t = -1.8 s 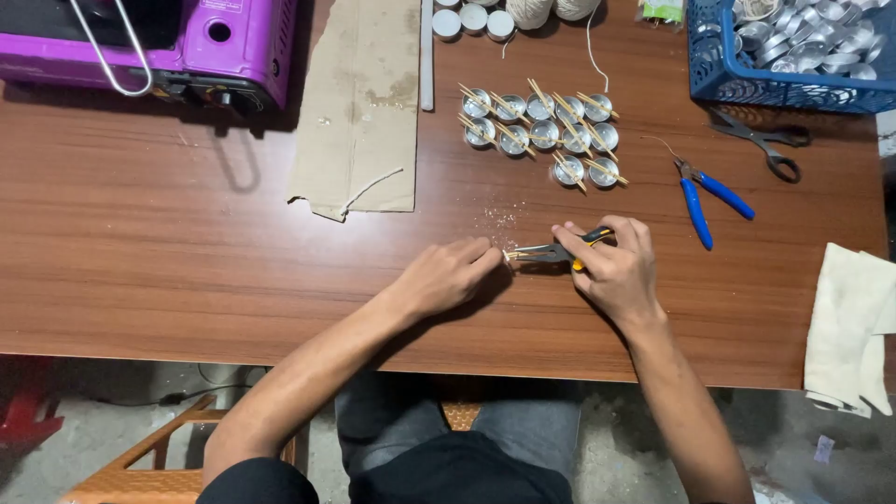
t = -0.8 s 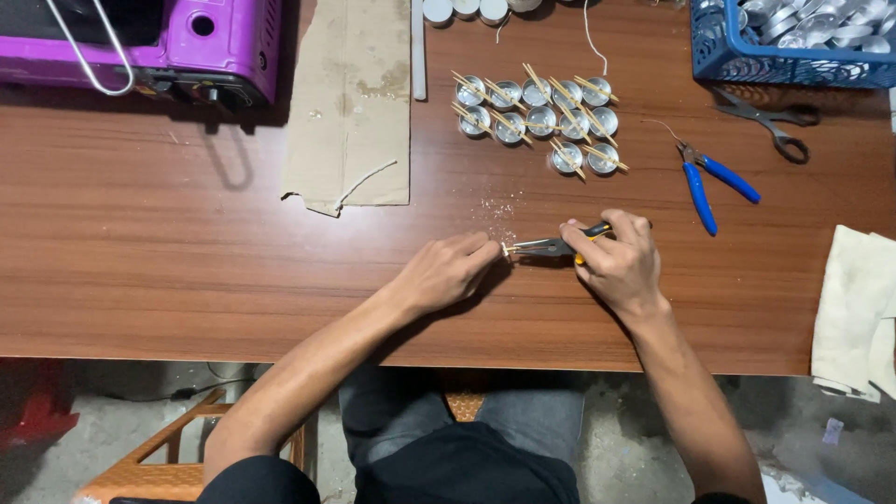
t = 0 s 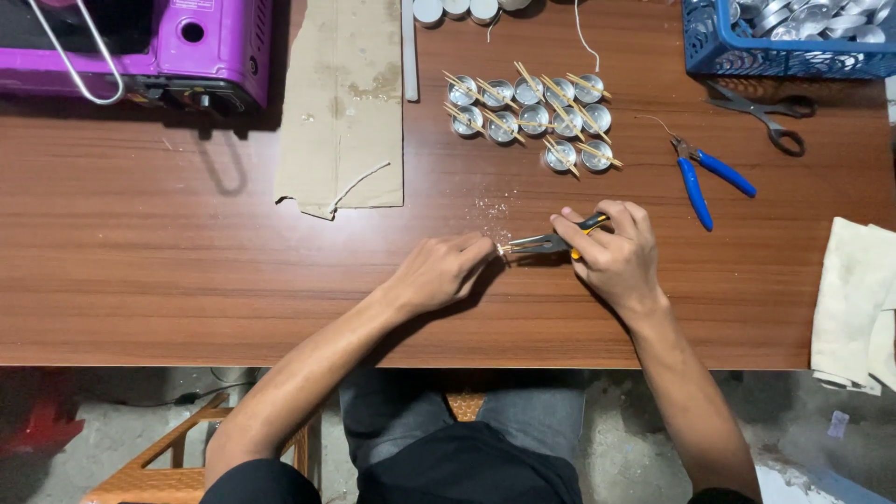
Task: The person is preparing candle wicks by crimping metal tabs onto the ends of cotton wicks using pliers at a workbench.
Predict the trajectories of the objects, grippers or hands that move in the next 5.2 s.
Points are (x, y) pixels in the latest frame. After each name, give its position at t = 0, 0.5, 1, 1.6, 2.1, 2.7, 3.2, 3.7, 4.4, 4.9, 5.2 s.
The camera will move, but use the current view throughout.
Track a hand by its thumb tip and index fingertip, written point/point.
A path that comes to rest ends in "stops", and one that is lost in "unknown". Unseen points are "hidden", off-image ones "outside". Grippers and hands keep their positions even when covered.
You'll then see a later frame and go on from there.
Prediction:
right hand: (580, 233)/(558, 219) (579, 230)/(555, 217) (573, 233)/(548, 217) (574, 233)/(551, 219) (573, 235)/(550, 220) (571, 237)/(554, 228) (576, 232)/(557, 222) (571, 235)/(552, 226) (564, 243)/(549, 228) stops

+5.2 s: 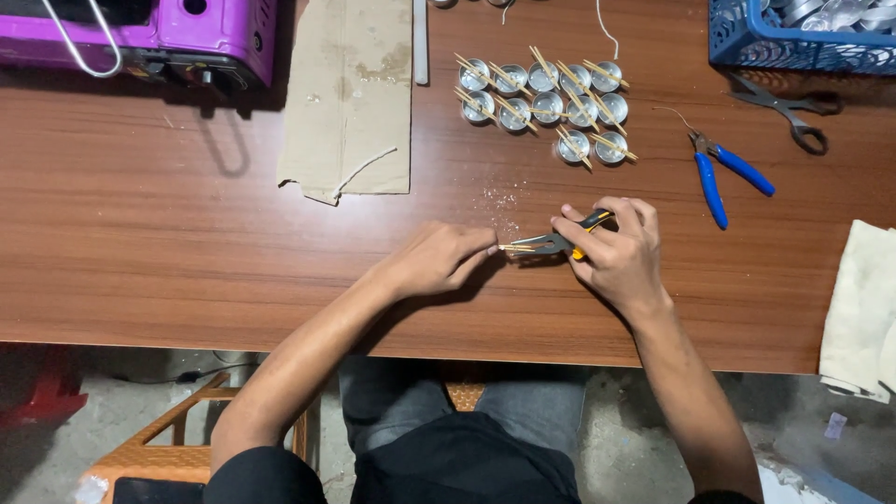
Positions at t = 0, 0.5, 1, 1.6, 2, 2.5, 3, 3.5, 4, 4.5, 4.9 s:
left hand: (485, 252)/(500, 250) (488, 253)/(500, 252) (488, 253)/(495, 251) (489, 256)/(497, 255) (489, 255)/(498, 254) (495, 250)/(483, 252) (496, 249)/(473, 259) stops
right hand: (574, 238)/(558, 223) (574, 233)/(563, 231) (583, 233)/(569, 217) (574, 236)/(557, 224) (577, 233)/(559, 221) (575, 228)/(547, 210) (559, 228)/(533, 213) (556, 231)/(531, 216) (555, 233)/(532, 219) (553, 232)/(538, 223) (558, 223)/(540, 218)

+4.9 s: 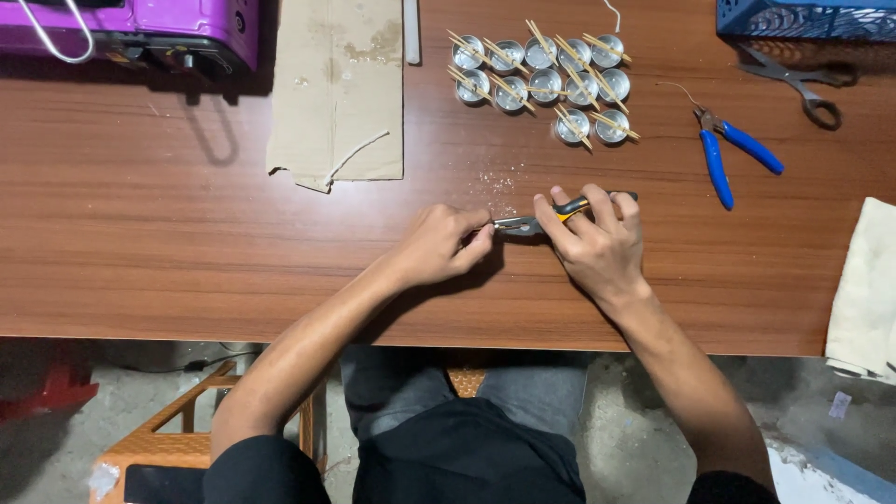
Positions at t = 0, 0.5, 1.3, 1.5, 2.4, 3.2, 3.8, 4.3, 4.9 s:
yellow and black needle-nose pliers: (557, 220) (585, 212) (570, 255) (545, 253) (520, 252) (519, 251) (525, 257) (519, 250) (510, 243)
pair of toothpicks with a wick: (500, 225) (505, 217) (485, 197) (487, 202) (486, 206) (483, 211) (492, 212) (487, 205) (485, 195)
left hand: (494, 231)/(474, 243) (490, 228)/(484, 235) (470, 209)/(478, 217) (474, 215)/(479, 226) (474, 216)/(461, 235) (477, 221)/(463, 238) (482, 223)/(469, 239) (482, 213)/(476, 233) (471, 199)/(473, 227)
right hand: (558, 207)/(540, 202) (594, 204)/(568, 180) (551, 264)/(540, 290) (530, 273)/(508, 276) (510, 267)/(501, 289) (506, 274)/(515, 274) (512, 289)/(502, 281) (510, 288)/(500, 281) (502, 281)/(490, 266)

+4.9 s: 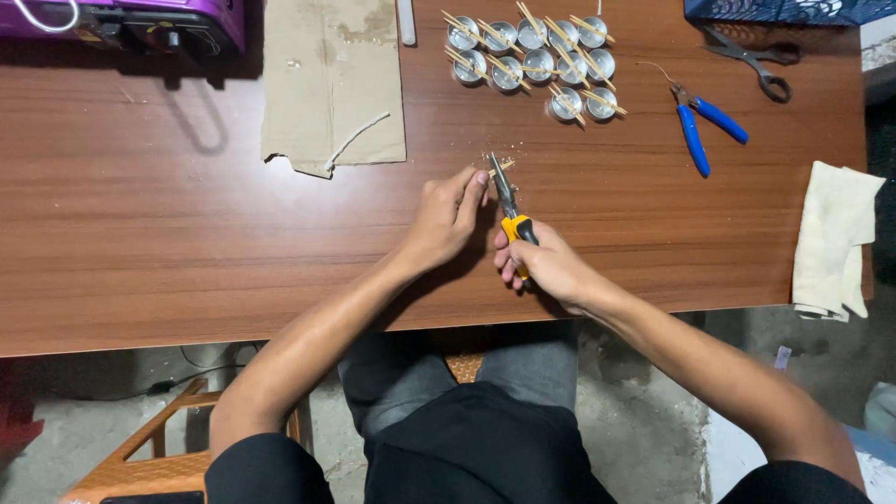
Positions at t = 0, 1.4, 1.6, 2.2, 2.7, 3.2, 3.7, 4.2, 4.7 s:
yellow and black needle-nose pliers: (514, 220) (557, 175) (558, 178) (575, 164) (527, 157) (546, 158) (571, 161) (564, 171) (560, 174)
pair of toothpicks with a wick: (494, 171) (510, 207) (512, 202) (499, 183) (486, 165) (486, 166) (490, 175) (494, 183) (497, 186)
left hand: (481, 175)/(483, 204) (502, 206)/(492, 228) (499, 200)/(487, 227) (488, 183)/(481, 213) (481, 176)/(475, 199) (477, 171)/(470, 199) (475, 172)/(475, 205) (478, 181)/(470, 212) (482, 181)/(470, 213)
right hand: (510, 256)/(495, 243) (516, 205)/(526, 190) (530, 196)/(530, 185) (536, 173)/(543, 164) (490, 173)/(509, 145) (510, 162)/(529, 140) (559, 148)/(573, 154) (559, 167)/(571, 157) (554, 164)/(567, 156)

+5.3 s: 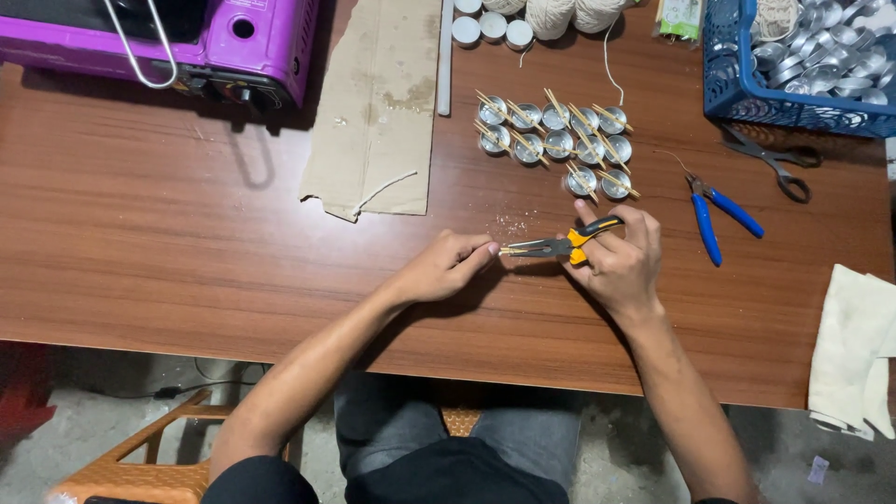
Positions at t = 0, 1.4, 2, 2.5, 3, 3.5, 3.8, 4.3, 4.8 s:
yellow and black needle-nose pliers: (573, 246) (752, 231) (696, 217) (711, 186) stops
pair of toothpicks with a wick: (507, 251) (495, 229) (490, 223) (491, 220) (490, 224) (482, 228) (480, 225) (476, 207) (480, 204)
aluminium tealight cup: hidden hidden hidden hidden hidden hidden (830, 57) (648, 157) (547, 185)
left hand: (495, 247)/(477, 272) (479, 229)/(472, 259) (476, 225)/(465, 256) (478, 223)/(465, 255) (479, 222)/(457, 248) (472, 224)/(453, 250) (471, 222)/(451, 248) (465, 209)/(459, 240) (467, 206)/(463, 236)
right hand: (566, 236)/(579, 228) (741, 250)/(732, 264) (673, 231)/(691, 232) (685, 196)/(711, 197) (830, 52)/(818, 63) (769, 84)/(803, 85) (818, 54)/(830, 72) (645, 170)/(653, 174) (543, 198)/(548, 195)

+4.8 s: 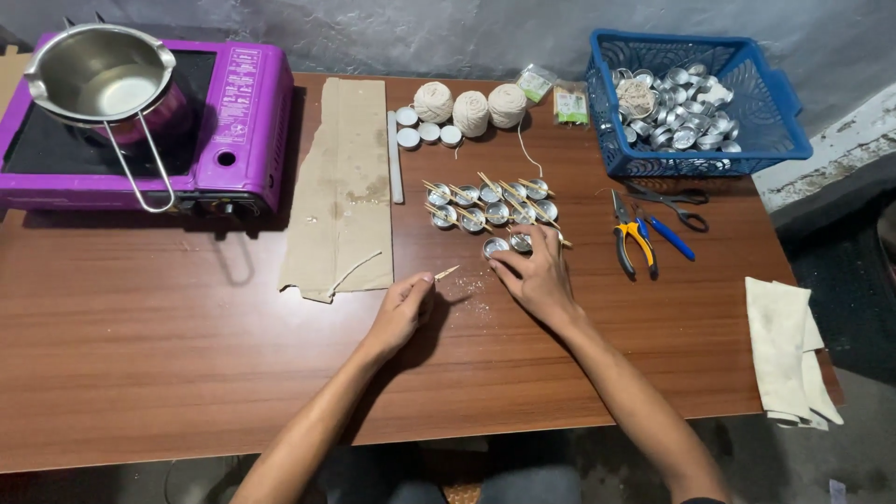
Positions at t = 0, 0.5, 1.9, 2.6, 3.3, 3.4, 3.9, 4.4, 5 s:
pair of toothpicks with a wick: (442, 274) (450, 279) (496, 240) stops
left hand: (430, 276)/(429, 303) (435, 280)/(438, 306) (440, 281)/(449, 298) (444, 282)/(449, 301) (443, 283)/(448, 302) (444, 284)/(451, 300) (445, 292)/(450, 303) (200, 230)/(216, 232) (124, 157)/(171, 160)
right hand: (493, 261)/(498, 257) (499, 261)/(500, 249) (519, 254)/(520, 250) (513, 255)/(513, 248) (513, 256)/(515, 245) (514, 256)/(518, 243) (532, 251)/(534, 244) (537, 247)/(538, 242) (531, 252)/(533, 246)

